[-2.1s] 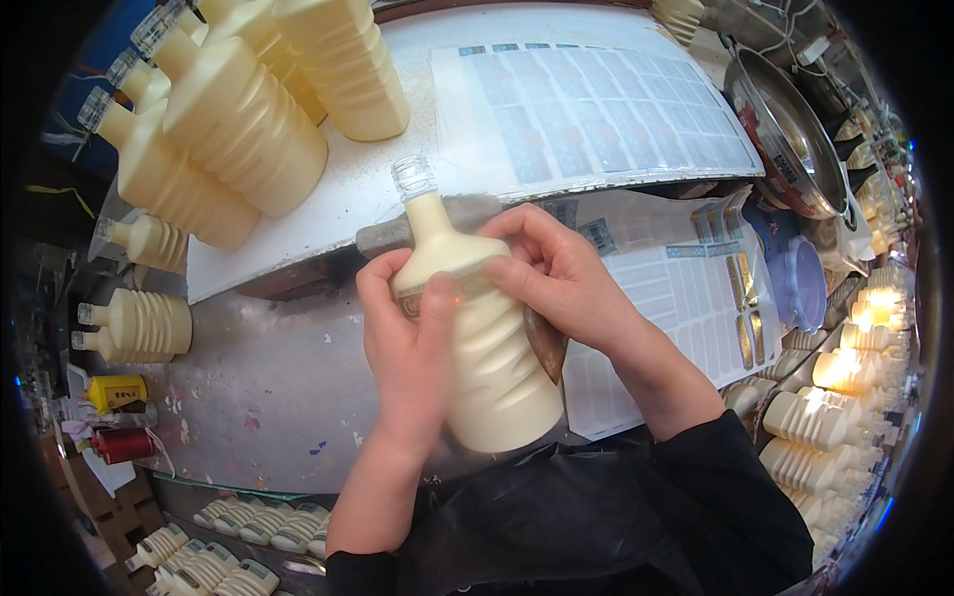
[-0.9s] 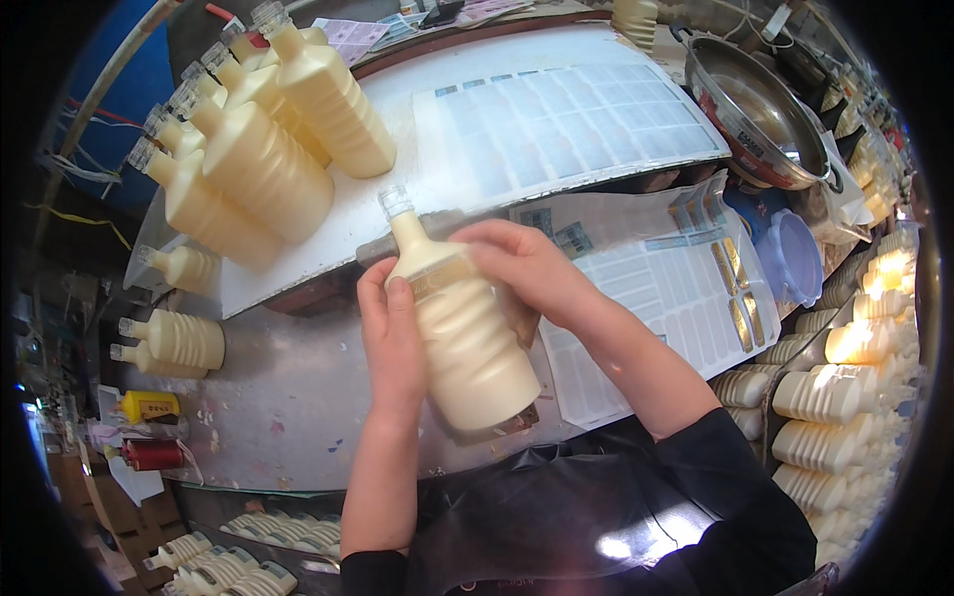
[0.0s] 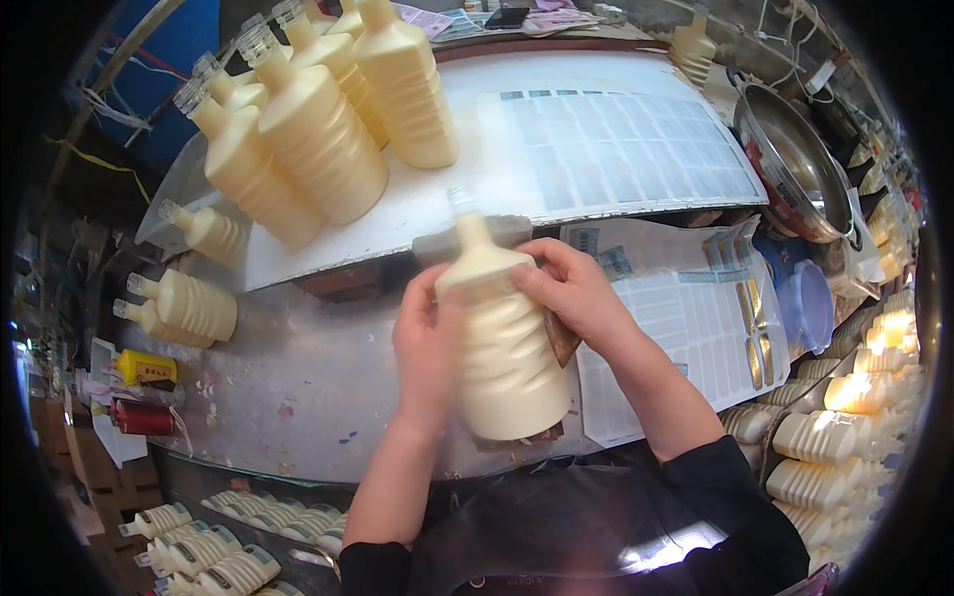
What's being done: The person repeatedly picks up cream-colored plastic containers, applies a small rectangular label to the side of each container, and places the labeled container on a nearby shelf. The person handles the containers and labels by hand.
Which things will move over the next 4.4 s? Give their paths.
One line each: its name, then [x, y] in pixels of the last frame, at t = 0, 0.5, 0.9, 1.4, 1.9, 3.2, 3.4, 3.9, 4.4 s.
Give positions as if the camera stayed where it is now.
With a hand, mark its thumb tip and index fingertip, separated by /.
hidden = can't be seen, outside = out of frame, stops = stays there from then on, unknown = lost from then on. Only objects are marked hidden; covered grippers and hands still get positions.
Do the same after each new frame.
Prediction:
flat brown scraper card: [560, 338] [563, 340] [575, 328] [575, 330] [571, 338] [564, 310] [522, 219] [539, 230] [466, 225]
gold strip label: [486, 285] [486, 290] [501, 289] [511, 286] [501, 290] [489, 287] [487, 289] [492, 291] hidden
left hand: [452, 283]/[456, 268] [450, 283]/[457, 271] [465, 305]/[454, 270] [487, 297]/[461, 266] [457, 281]/[466, 273] [414, 278]/[449, 267] [399, 282]/[454, 264] [434, 286]/[456, 268] [533, 337]/[463, 277]
right hand: [514, 273]/[513, 262] [516, 274]/[517, 264] [535, 263]/[522, 261] [537, 269]/[526, 263] [528, 272]/[522, 265] [553, 245]/[532, 248] [525, 223]/[531, 190] [546, 236]/[551, 194] [482, 241]/[477, 198]

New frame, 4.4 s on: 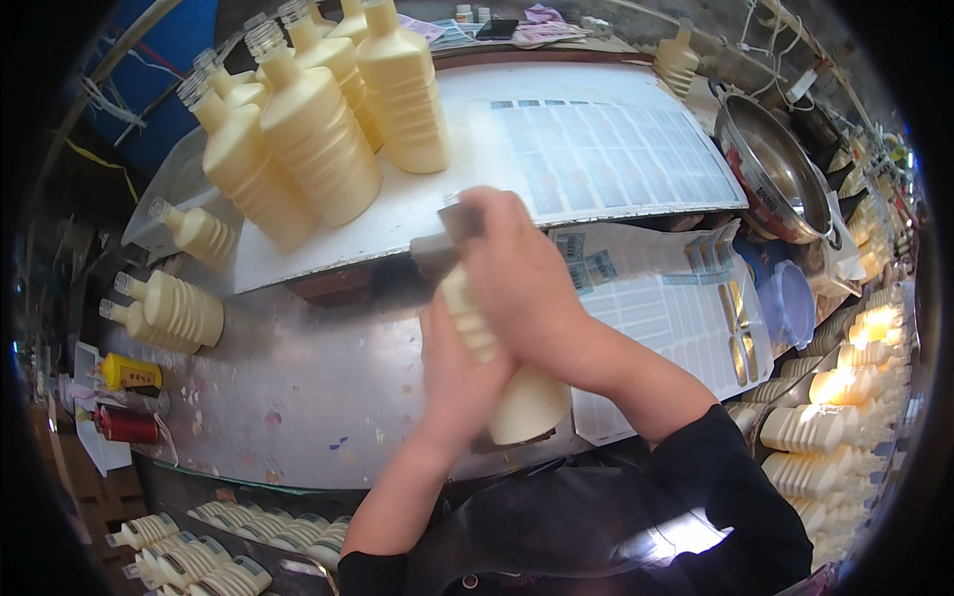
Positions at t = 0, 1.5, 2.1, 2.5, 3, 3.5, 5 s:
cream ribbed bottle: [484, 340] [493, 333] [507, 310] [483, 334] [473, 341] [469, 331] [468, 324]
flat brown scraper card: [462, 226] [533, 224] [519, 226] [509, 227] [480, 218] [641, 290] [684, 420]
gold strip label: hidden [482, 286] [474, 285] [469, 284] [438, 286] [448, 283] [450, 268]
left hand: [526, 337]/[456, 279] [424, 287]/[460, 276] [488, 312]/[461, 278] [426, 277]/[462, 274] [409, 296]/[414, 271] [459, 365]/[406, 303] [448, 356]/[403, 301]
right hand: [478, 241]/[473, 200] [543, 226]/[547, 188] [418, 275]/[415, 242] [524, 234]/[522, 195] [492, 242]/[497, 196] [651, 277]/[640, 259] [683, 387]/[685, 356]

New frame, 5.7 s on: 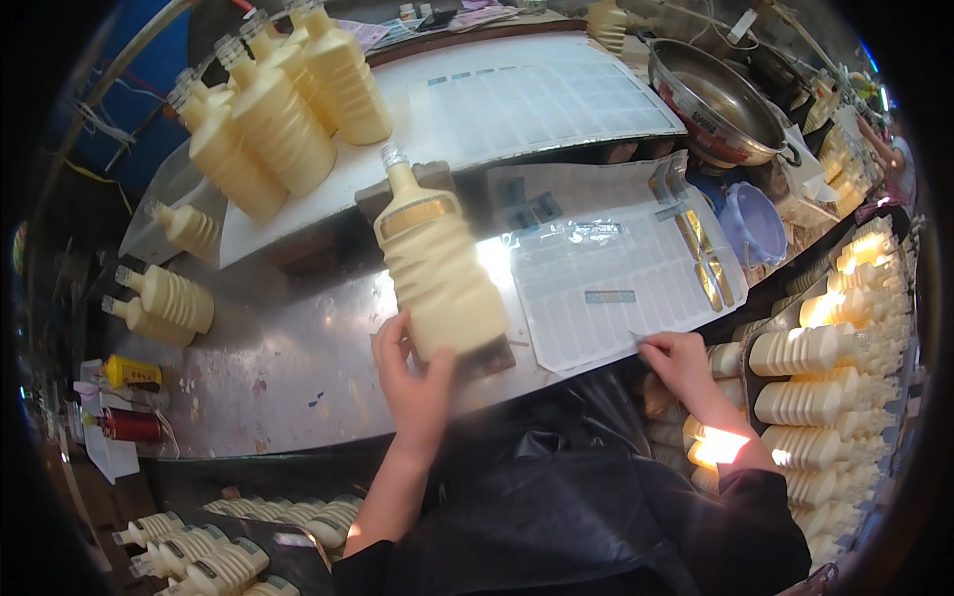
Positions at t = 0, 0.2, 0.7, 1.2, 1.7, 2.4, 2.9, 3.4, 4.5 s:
flat brown scraper card: [657, 395] [563, 382] [547, 371] [533, 362] [531, 367] [541, 370] [538, 371] [546, 365] [551, 358]
translucent label with gold crest: [638, 338] [522, 310] [461, 315] [458, 319] [457, 328] [457, 327] [458, 327] [453, 325] [476, 316]
left hand: [441, 349]/[405, 313] [436, 352]/[404, 315] [423, 313]/[404, 289] [430, 327]/[400, 300] [433, 336]/[396, 304] [416, 339]/[392, 304] [426, 339]/[393, 304] [446, 356]/[399, 314] [463, 350]/[413, 314]
right hand: [642, 348]/[642, 344] [546, 332]/[538, 319] [472, 370]/[459, 346] [486, 311]/[484, 301] [483, 317]/[477, 305] [493, 311]/[478, 303] [490, 317]/[476, 302] [501, 308]/[477, 299] [515, 298]/[490, 300]

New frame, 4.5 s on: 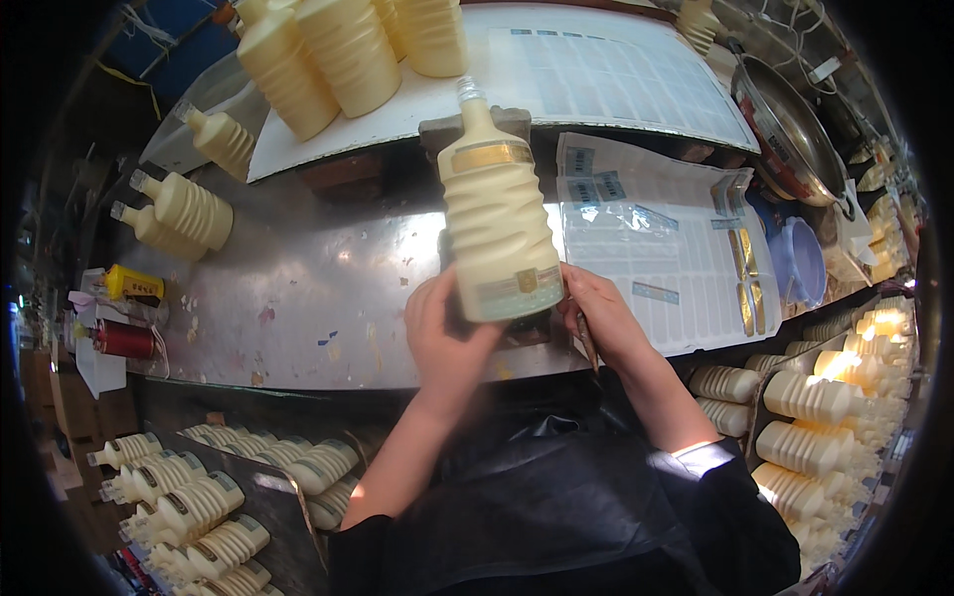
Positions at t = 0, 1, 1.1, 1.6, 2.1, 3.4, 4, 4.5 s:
flat brown scraper card: [589, 343] [571, 350] [571, 349] [570, 351] [567, 266] [583, 268] [553, 300] [521, 332]
translucent label with gold crest: [523, 282] [500, 287] [501, 287] [503, 290] [505, 285] [506, 284] [538, 277] [541, 275]
left hand: [502, 315]/[457, 265] [459, 290]/[445, 265] [455, 288]/[445, 264] [458, 288]/[448, 264] [472, 289]/[448, 261] [499, 314]/[448, 255] [502, 305]/[465, 252] [506, 307]/[465, 252]
right hand: [567, 272]/[538, 267] [537, 277]/[522, 255] [538, 276]/[523, 256] [539, 277]/[523, 258] [566, 273]/[558, 246] [582, 283]/[582, 261] [533, 358]/[516, 330] [538, 327]/[527, 301]

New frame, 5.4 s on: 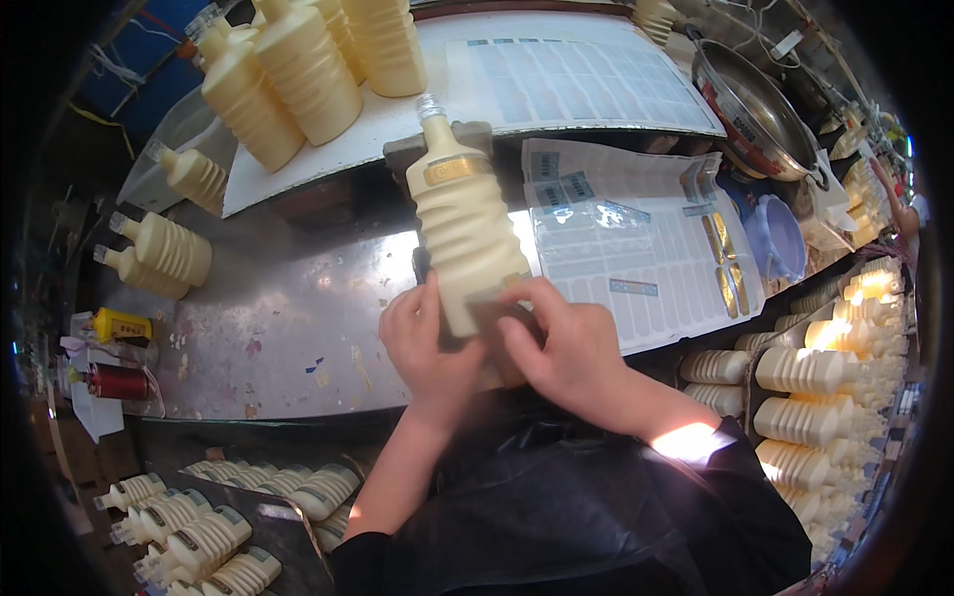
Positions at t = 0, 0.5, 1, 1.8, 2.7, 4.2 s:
flat brown scraper card: [504, 335] [533, 316] [511, 321] [531, 249] hidden [534, 310]
translucent label with gold crest: [510, 283] [484, 296] [474, 296] [473, 296] [485, 291] [483, 297]
left hand: [473, 325]/[432, 272] [452, 294]/[415, 266] [452, 291]/[411, 265] [439, 302]/[416, 264] [420, 306]/[421, 279] [448, 293]/[414, 257]
right hand: [514, 316]/[516, 290] [546, 293]/[545, 281] [524, 301]/[524, 282] [538, 252]/[541, 226] [494, 363]/[470, 338] [539, 293]/[540, 274]

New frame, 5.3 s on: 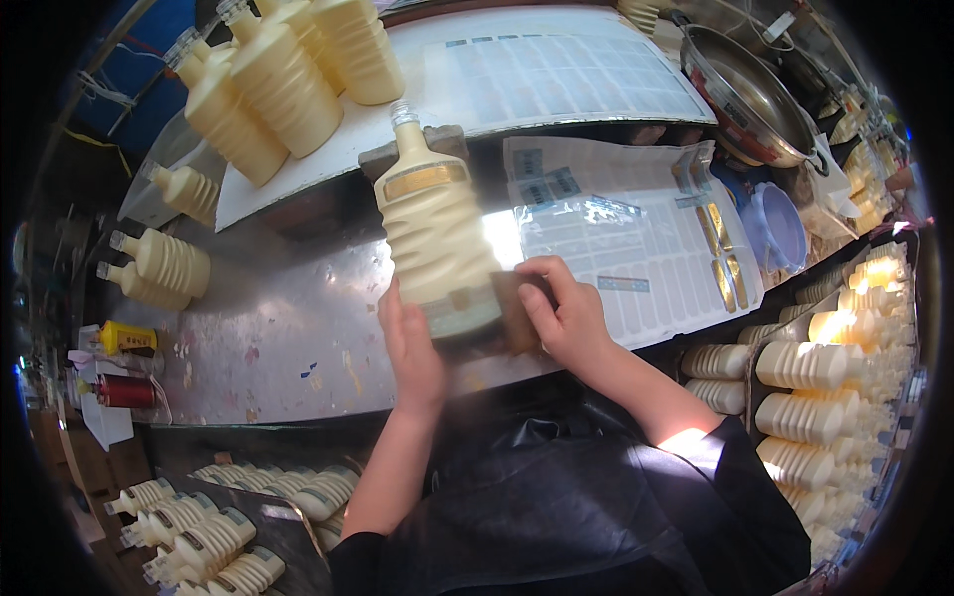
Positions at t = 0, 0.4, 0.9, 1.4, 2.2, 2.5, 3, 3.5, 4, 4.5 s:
flat brown scraper card: [519, 308] [510, 284] hidden hidden [586, 353] [620, 345] [606, 300] [590, 286] [567, 267] [531, 237]
small blue rectangular label: [623, 285] [623, 285] [623, 285] [623, 285] [623, 285] [615, 285] [610, 296] [604, 307] [597, 344] [442, 168]
left hand: [414, 306]/[402, 269] [407, 303]/[401, 268] [408, 306]/[412, 276] [445, 316]/[404, 280] [455, 326]/[419, 276] [453, 325]/[398, 271] [461, 324]/[403, 269] [467, 325]/[405, 267] [457, 320]/[399, 259] [431, 251]/[376, 212]
right hand: [527, 288]/[525, 270] [517, 283]/[524, 261] [467, 350]/[449, 330] [433, 360]/[422, 346] [581, 302]/[579, 299] [625, 299]/[617, 283] [610, 251]/[604, 237] [622, 347]/[626, 315] [615, 368]/[612, 353] [487, 179]/[468, 175]

